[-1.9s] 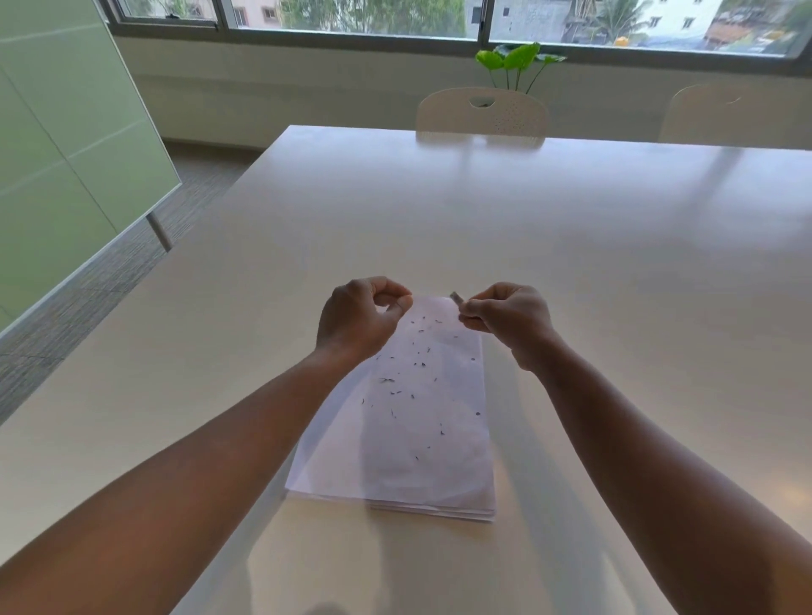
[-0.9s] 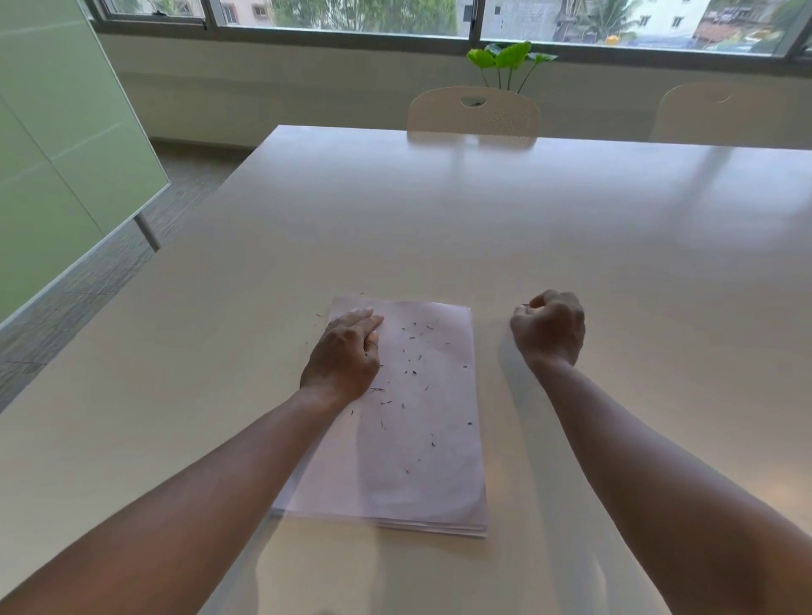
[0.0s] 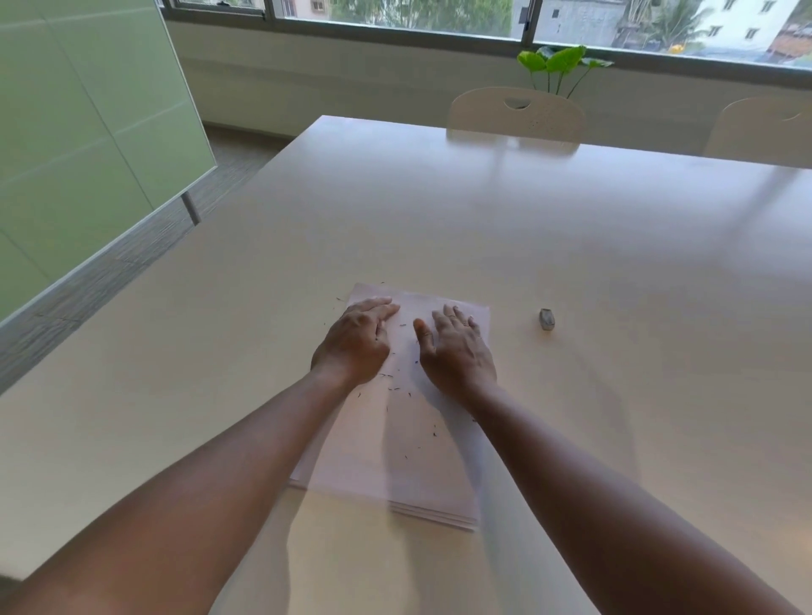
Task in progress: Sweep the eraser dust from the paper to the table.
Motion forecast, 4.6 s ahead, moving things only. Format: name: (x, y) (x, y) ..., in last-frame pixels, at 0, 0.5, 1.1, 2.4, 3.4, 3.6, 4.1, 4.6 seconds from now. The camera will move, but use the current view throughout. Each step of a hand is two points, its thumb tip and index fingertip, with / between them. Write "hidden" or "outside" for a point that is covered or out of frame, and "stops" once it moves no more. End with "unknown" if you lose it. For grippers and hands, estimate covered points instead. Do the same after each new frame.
dark eraser dust: (398, 388) (398, 388) (398, 388) (398, 388) (420, 344) (416, 337) (422, 343) (430, 340)
left hand: (377, 320)/(393, 302) (378, 318)/(389, 302) (380, 315)/(391, 299) (426, 299)/(437, 295) stops
right hand: (419, 322)/(436, 310) (402, 332)/(411, 316) (409, 312)/(406, 305) (384, 303)/(394, 297) (306, 306)/(326, 296) (296, 300)/(302, 295) (305, 300)/(315, 295) (325, 306)/(338, 292)

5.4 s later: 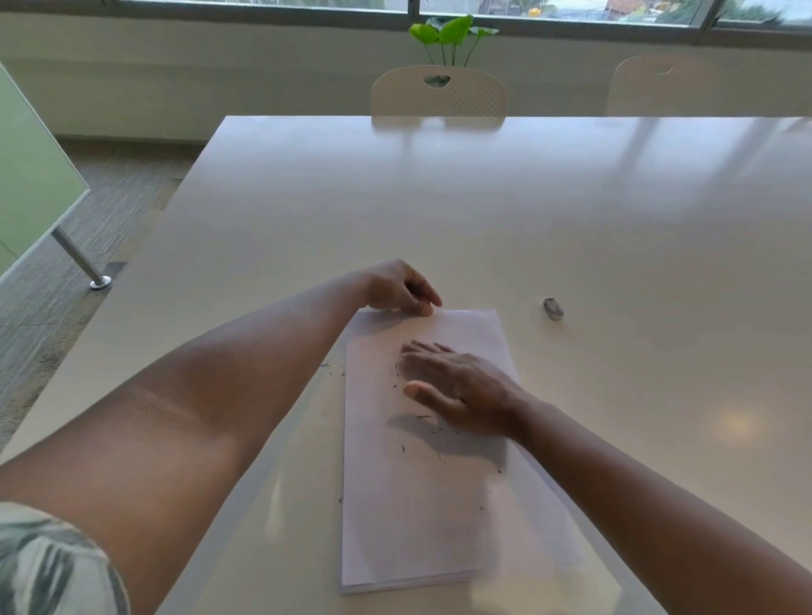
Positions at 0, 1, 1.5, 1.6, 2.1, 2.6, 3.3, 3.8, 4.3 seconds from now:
left hand: (426, 314)/(437, 304) (445, 309)/(439, 309) stops
right hand: (407, 384)/(404, 351) (396, 388)/(385, 362) (420, 368)/(411, 344) (441, 353)/(441, 330) (432, 356)/(442, 337) (412, 347)/(416, 330) (433, 359)/(434, 354) (427, 364)/(432, 351) (425, 363)/(430, 346)

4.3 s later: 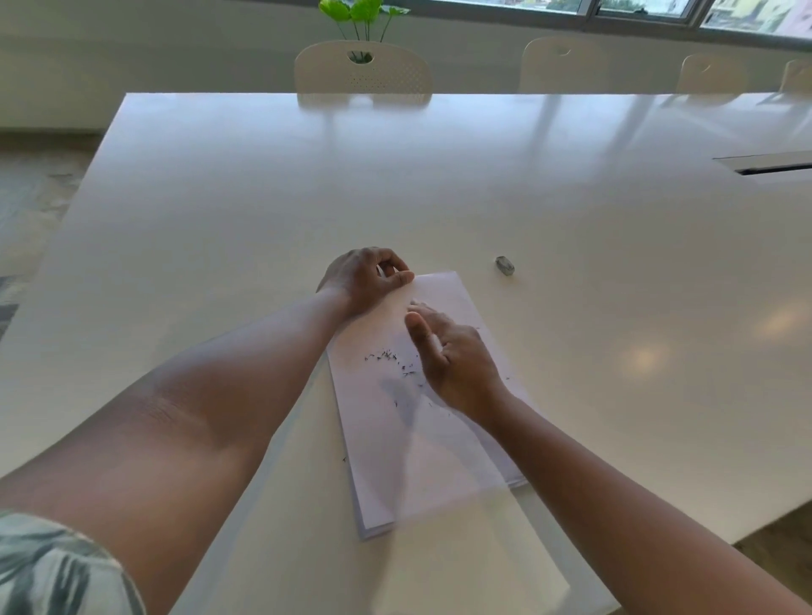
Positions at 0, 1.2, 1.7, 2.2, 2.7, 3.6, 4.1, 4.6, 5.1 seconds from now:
white paper sheets: (420, 389) (421, 387) (419, 386) (422, 387) (426, 386) (428, 382) (430, 381) (439, 375) (440, 375)
left hand: (409, 272)/(403, 274) (409, 270)/(403, 273) (407, 271)/(403, 272) (407, 268)/(403, 270) (406, 277)/(413, 272) (398, 287)/(410, 276) (407, 287)/(422, 284) (412, 286)/(426, 280) (412, 284)/(420, 272)
right hand: (408, 318)/(406, 307) (393, 334)/(386, 320) (411, 325)/(399, 309) (402, 332)/(391, 313) (401, 333)/(388, 321) (404, 329)/(391, 316) (412, 325)/(399, 316) stops

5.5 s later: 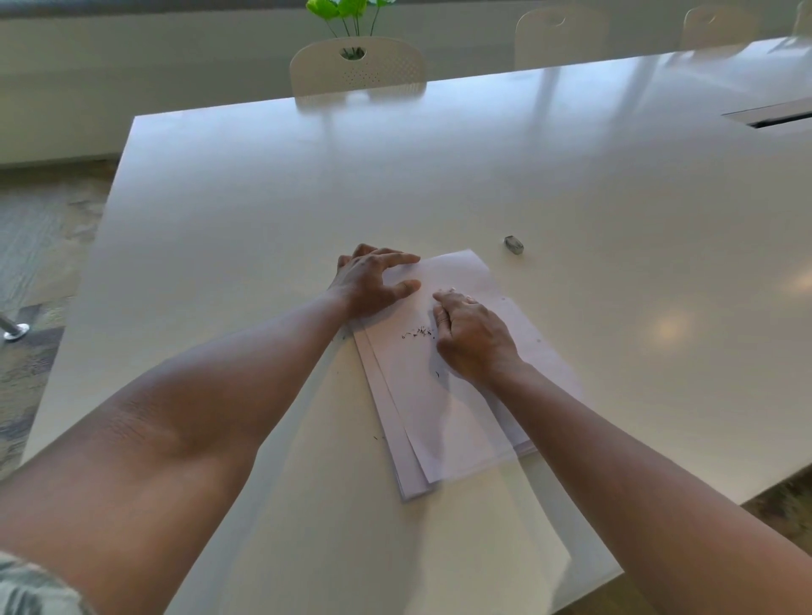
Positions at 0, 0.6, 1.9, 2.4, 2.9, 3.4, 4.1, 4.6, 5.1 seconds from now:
dark eraser dust: (421, 332) (407, 336) (406, 346) (412, 349) stops
right hand: (440, 307)/(434, 294) (421, 317)/(421, 297) (425, 331)/(429, 317) (452, 316)/(459, 312) (457, 311)/(453, 311) (419, 352)/(432, 308) (437, 405)/(411, 322) (412, 372)/(405, 313) (435, 384)/(410, 320)

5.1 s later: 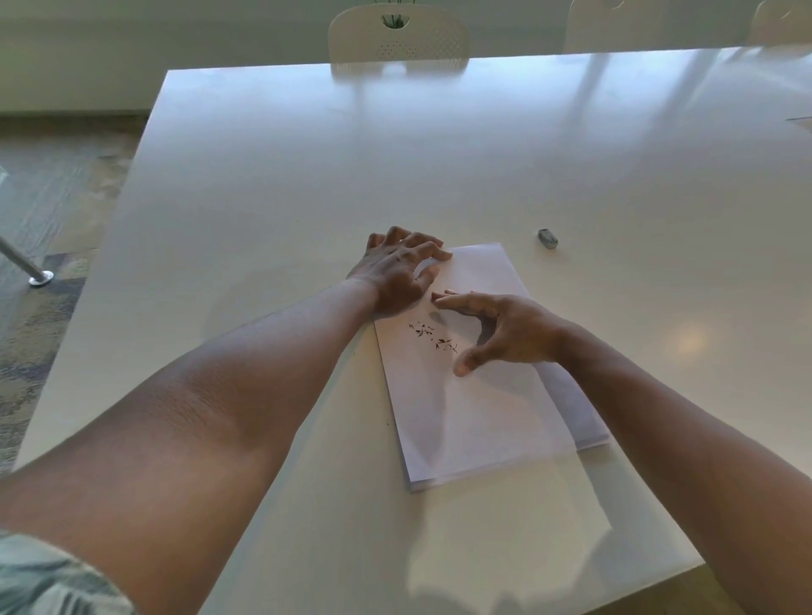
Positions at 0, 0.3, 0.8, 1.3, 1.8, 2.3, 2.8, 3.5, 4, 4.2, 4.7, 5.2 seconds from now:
dark eraser dust: (434, 339) (431, 336) (415, 328) hidden hidden hidden hidden hidden (337, 369) stops
right hand: (454, 375)/(432, 307) (448, 367)/(432, 310) (421, 330)/(416, 305) (397, 343)/(400, 310) (380, 349)/(385, 311) (319, 355)/(338, 316) (296, 353)/(295, 341) (347, 341)/(352, 323) (345, 344)/(348, 325) (368, 348)/(376, 319) (289, 391)/(311, 344) (284, 376)/(297, 340)

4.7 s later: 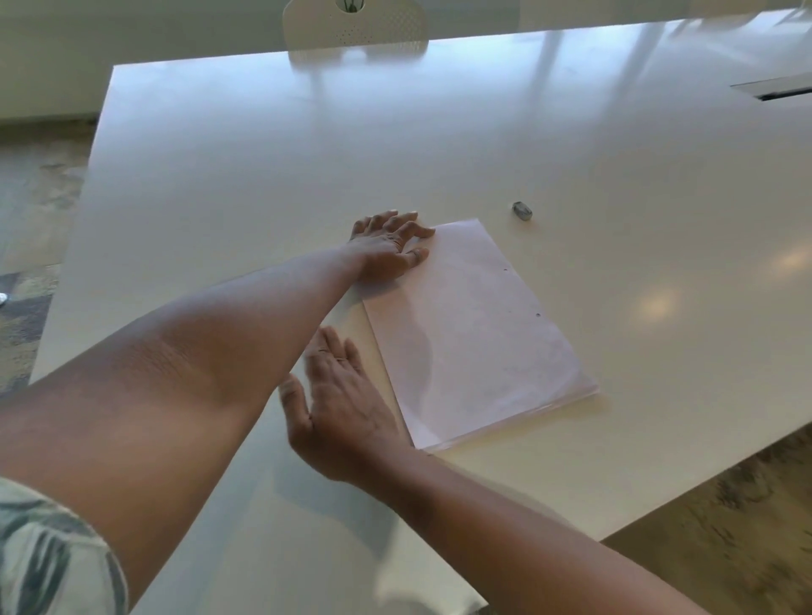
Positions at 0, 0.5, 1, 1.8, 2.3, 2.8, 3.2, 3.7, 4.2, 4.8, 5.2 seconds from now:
right hand: (287, 376)/(303, 330) (281, 361)/(289, 327) (395, 359)/(370, 319) (403, 379)/(384, 318) (410, 388)/(388, 317) (393, 389)/(378, 317) (388, 377)/(378, 314) (395, 360)/(375, 309) (378, 342)/(370, 306) (366, 325)/(357, 313) (409, 307)/(420, 284)

